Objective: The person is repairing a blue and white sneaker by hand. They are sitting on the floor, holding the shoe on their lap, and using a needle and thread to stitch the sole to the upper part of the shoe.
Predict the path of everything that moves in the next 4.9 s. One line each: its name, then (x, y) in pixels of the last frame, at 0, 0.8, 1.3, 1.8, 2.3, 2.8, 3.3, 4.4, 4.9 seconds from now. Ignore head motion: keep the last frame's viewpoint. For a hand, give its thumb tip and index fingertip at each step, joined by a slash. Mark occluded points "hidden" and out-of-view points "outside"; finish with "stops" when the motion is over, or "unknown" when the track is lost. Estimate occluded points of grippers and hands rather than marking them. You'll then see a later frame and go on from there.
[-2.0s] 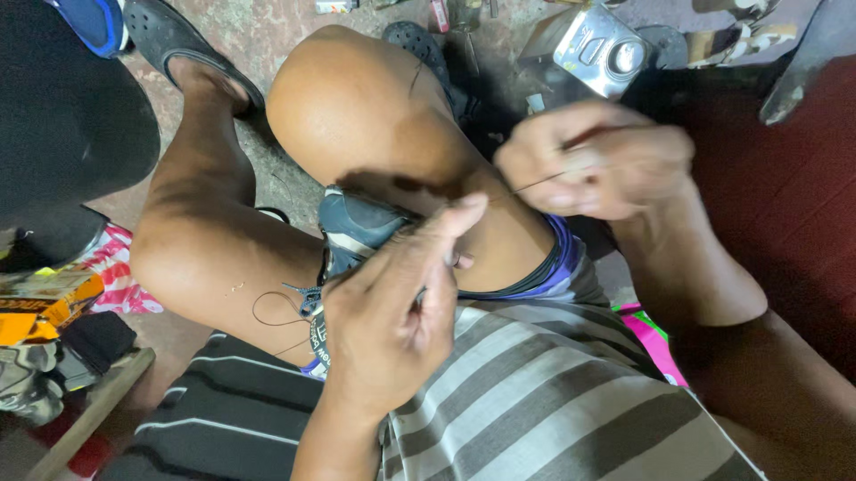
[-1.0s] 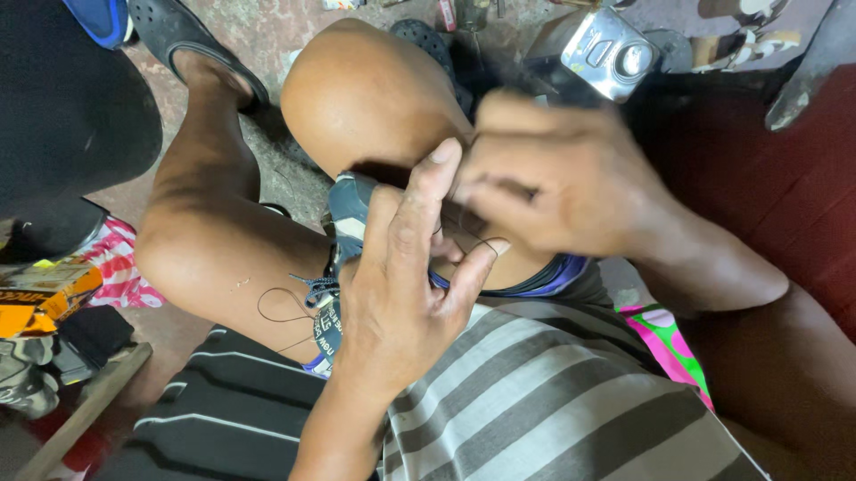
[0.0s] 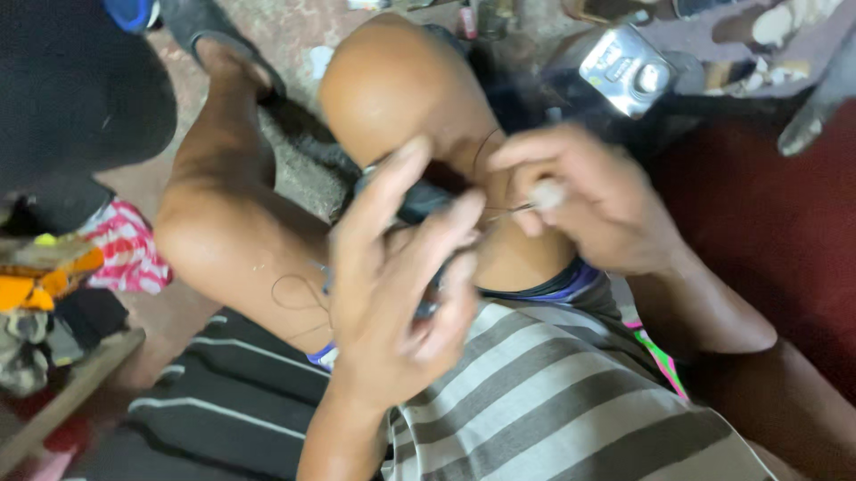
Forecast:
blue and white sneaker: (415, 220) (391, 273) (421, 299) (423, 299) (414, 272) (430, 266) (424, 270) (423, 272) (423, 256)
brass-handled stitching awl: (538, 200) (481, 209) (524, 233) (521, 243) (517, 238) (530, 214) (519, 236) (516, 217) (516, 220)
black thread: (481, 160) (456, 228) (502, 206) (499, 238) (499, 224) (525, 171) (508, 226) (505, 209) (507, 208)
left hand: (433, 257)/(412, 207) (282, 394)/(308, 392) (338, 421)/(343, 459) (321, 429)/(305, 427) (411, 319)/(406, 306) (300, 382)/(298, 399) (420, 330)/(413, 317) (312, 374)/(292, 371) (412, 311)/(411, 304)
right hand: (533, 185)/(505, 161) (435, 248)/(419, 184) (462, 264)/(469, 210) (467, 271)/(469, 210) (466, 274)/(466, 206) (474, 234)/(486, 174) (467, 252)/(477, 195) (465, 241)/(474, 180) (465, 246)/(470, 183)

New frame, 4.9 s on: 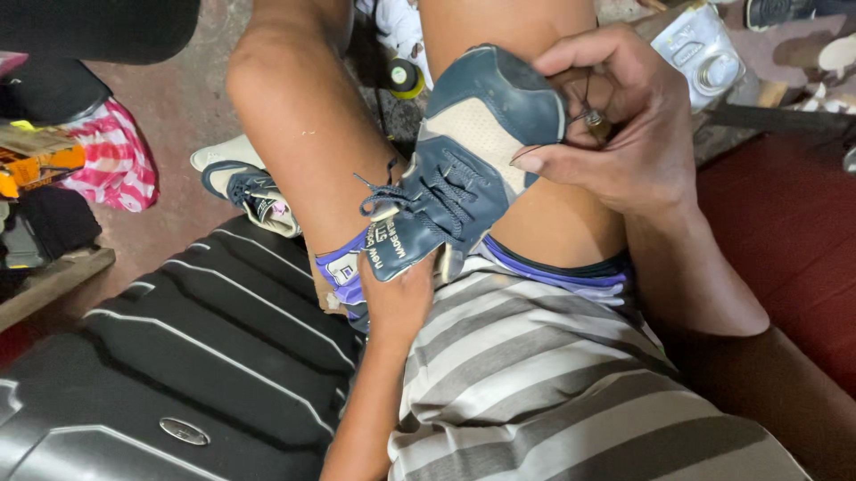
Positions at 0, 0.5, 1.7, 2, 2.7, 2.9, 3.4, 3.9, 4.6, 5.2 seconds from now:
blue and white sneaker: (461, 167) (406, 197) (409, 196) (430, 171) (411, 177) (377, 194) (339, 224) (359, 213) (444, 190) (510, 165)
brass-handled stitching awl: (594, 122) (628, 145) hidden hidden (636, 99) (635, 89) (395, 271) (417, 268) (482, 209) (562, 170)
black thread: (595, 94) (542, 60) stops
left hand: (431, 238)/(430, 231) (415, 249)/(411, 233) (423, 265)/(425, 246) (366, 262)/(374, 248) (463, 224)/(322, 62) (391, 254)/(289, 78) (363, 304)/(289, 120) (411, 292)/(308, 115) (478, 233)/(435, 89) (548, 199)/(502, 29)
right hand: (521, 151)/(549, 67) (577, 210)/(567, 64) (458, 122)/(498, 118) (545, 19)/(555, 78) (685, 30)/(581, 75) (632, 46)/(586, 55) (422, 271)/(372, 248) (442, 270)/(388, 242) (547, 251)/(500, 200) (646, 194)/(577, 155)

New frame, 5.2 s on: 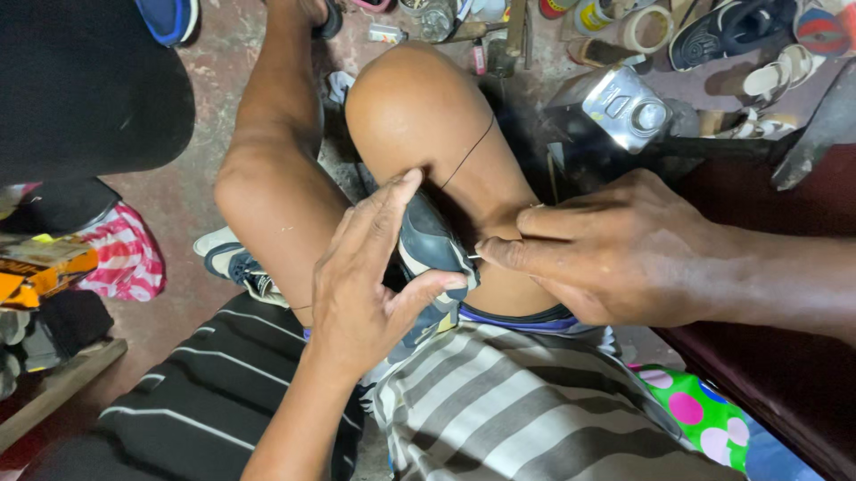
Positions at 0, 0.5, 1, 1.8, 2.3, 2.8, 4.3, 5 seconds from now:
blue and white sneaker: (431, 265) (446, 207) (415, 258) (422, 274) (421, 262) (414, 262) (426, 265) (408, 263)
brass-handled stitching awl: (479, 257) (484, 222) (480, 235) hidden hidden hidden (488, 227) (501, 220)
left hand: (466, 284)/(408, 173) (488, 227)/(429, 124) (365, 256)/(340, 192) (317, 276)/(420, 229) (337, 272)/(421, 240) (309, 269)/(416, 223) (372, 301)/(423, 244) (318, 281)/(390, 232)
right hand: (548, 267)/(486, 246) (537, 240)/(500, 197) (511, 243)/(495, 230) (530, 256)/(514, 250) (512, 242)/(508, 238) (491, 256)/(501, 242) (525, 231)/(495, 225) (482, 248)/(478, 200)

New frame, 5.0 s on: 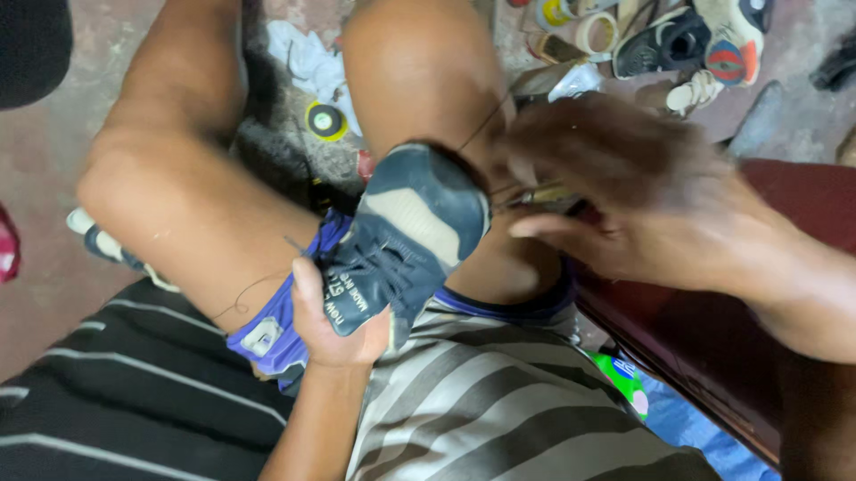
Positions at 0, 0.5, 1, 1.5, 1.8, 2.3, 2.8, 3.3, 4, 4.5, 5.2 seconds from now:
blue and white sneaker: (401, 243) (382, 214) (392, 206) (417, 194) (420, 197) (405, 211) (376, 248) (370, 269) (378, 276) (355, 255) (336, 261)
brass-handled stitching awl: (546, 195) (555, 146) (555, 146) (555, 146) (555, 146) (555, 146) (579, 167) (521, 187) (503, 194) (477, 180) hidden
black thread: (484, 123) (484, 123) (222, 332) (401, 260) (405, 264) (384, 280) (468, 140) (461, 136) (460, 136) (445, 137) (433, 157)
left hand: (292, 261)/(375, 206) (267, 389)/(334, 295) (223, 326)/(221, 330) (382, 267)/(374, 249) (375, 305)/(367, 291) (365, 294)/(375, 301) (376, 255)/(380, 259) (372, 272)/(374, 272) (381, 251)/(380, 246) (358, 254)/(355, 246) (352, 245)/(346, 233)
right hand: (531, 226)/(538, 168) (404, 289)/(409, 254) (421, 202)/(442, 195) (421, 209)/(446, 209) (424, 214)/(448, 207) (416, 269)/(438, 260) (550, 196)/(547, 148) (555, 186)/(533, 177) (573, 181)/(539, 180) (513, 196)/(506, 171) (473, 196)/(515, 140)

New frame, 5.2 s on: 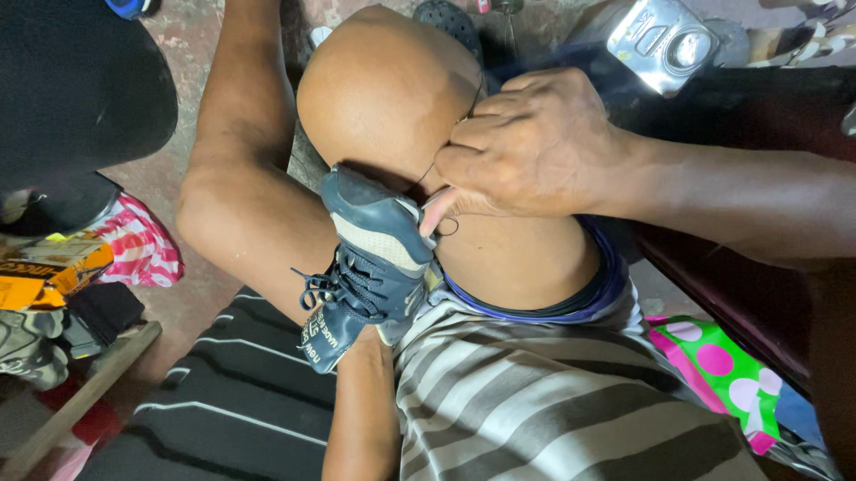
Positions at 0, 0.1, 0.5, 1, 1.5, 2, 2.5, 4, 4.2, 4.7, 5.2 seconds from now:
blue and white sneaker: (372, 267) (371, 266) (373, 262) (382, 258) (386, 262) (384, 266) (393, 259) (374, 281) (371, 286) (379, 293) (378, 288)
brass-handled stitching awl: hidden hidden hidden hidden (486, 156) (515, 145) (563, 126) (421, 234) (425, 227) (436, 208) (534, 171)
black thread: (435, 167) (435, 166) (455, 130) (454, 202) (447, 184) (460, 260) (435, 197) hidden hidden hidden (468, 239)
left hand: (384, 252)/(380, 239) (384, 250)/(379, 237) (385, 247)/(380, 230) (389, 249)/(381, 228) (392, 255)/(383, 232) (395, 254)/(384, 228) (409, 256)/(394, 229) (401, 235)/(394, 224) (399, 236)/(394, 228) (399, 241)/(397, 238) (374, 280)/(382, 280)
right hand: (440, 229)/(475, 165) (439, 228)/(473, 167) (436, 248)/(443, 209) (448, 215)/(486, 141) (494, 200)/(529, 144) (482, 331)/(490, 315) (464, 202)/(442, 161) (367, 238)/(365, 220) (364, 238)/(369, 221) (371, 249)/(358, 222) (469, 204)/(420, 192)

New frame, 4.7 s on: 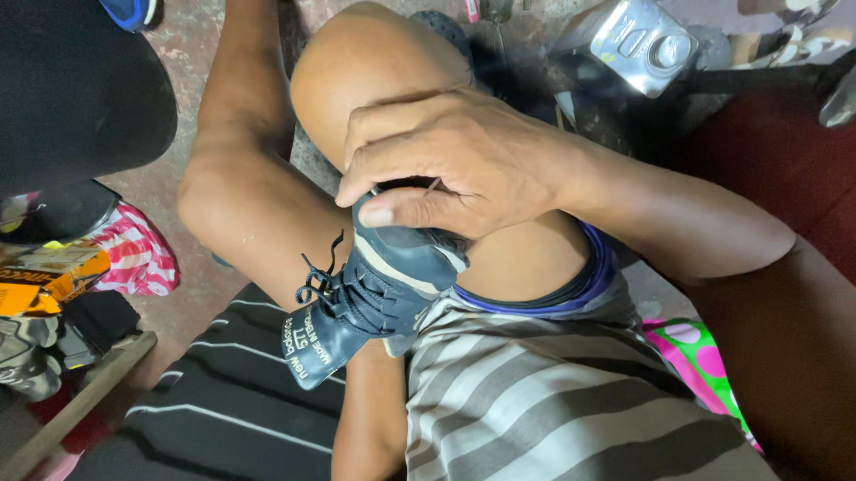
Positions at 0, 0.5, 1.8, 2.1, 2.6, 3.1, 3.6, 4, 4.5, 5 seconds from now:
blue and white sneaker: (377, 287) (376, 288) (412, 223) (418, 240) (412, 255) (410, 237) (429, 260) (408, 266) (397, 243) (383, 273)
brass-handled stitching awl: (433, 184) (527, 145) (567, 178) (543, 221) (537, 222) (552, 213) (572, 202) (557, 206) (537, 212) (516, 218)
black thread: hidden (464, 215) (490, 219) (459, 263) (458, 289) (484, 241) (475, 210) (481, 194) (471, 182) (461, 215)
left hand: (397, 242)/(395, 239) (373, 281)/(380, 281) (477, 245)/(471, 240) (430, 266)/(412, 264) (422, 320)/(372, 302) (460, 290)/(459, 231) (492, 295)/(417, 205) (476, 292)/(374, 186) (468, 267)/(345, 155) (370, 321)/(298, 267)
right hand: (370, 224)/(357, 200) (465, 176)/(417, 172) (506, 198)/(507, 221) (474, 258)/(450, 220) (479, 256)/(486, 251) (526, 253)/(524, 255) (511, 171)/(518, 167) unknown

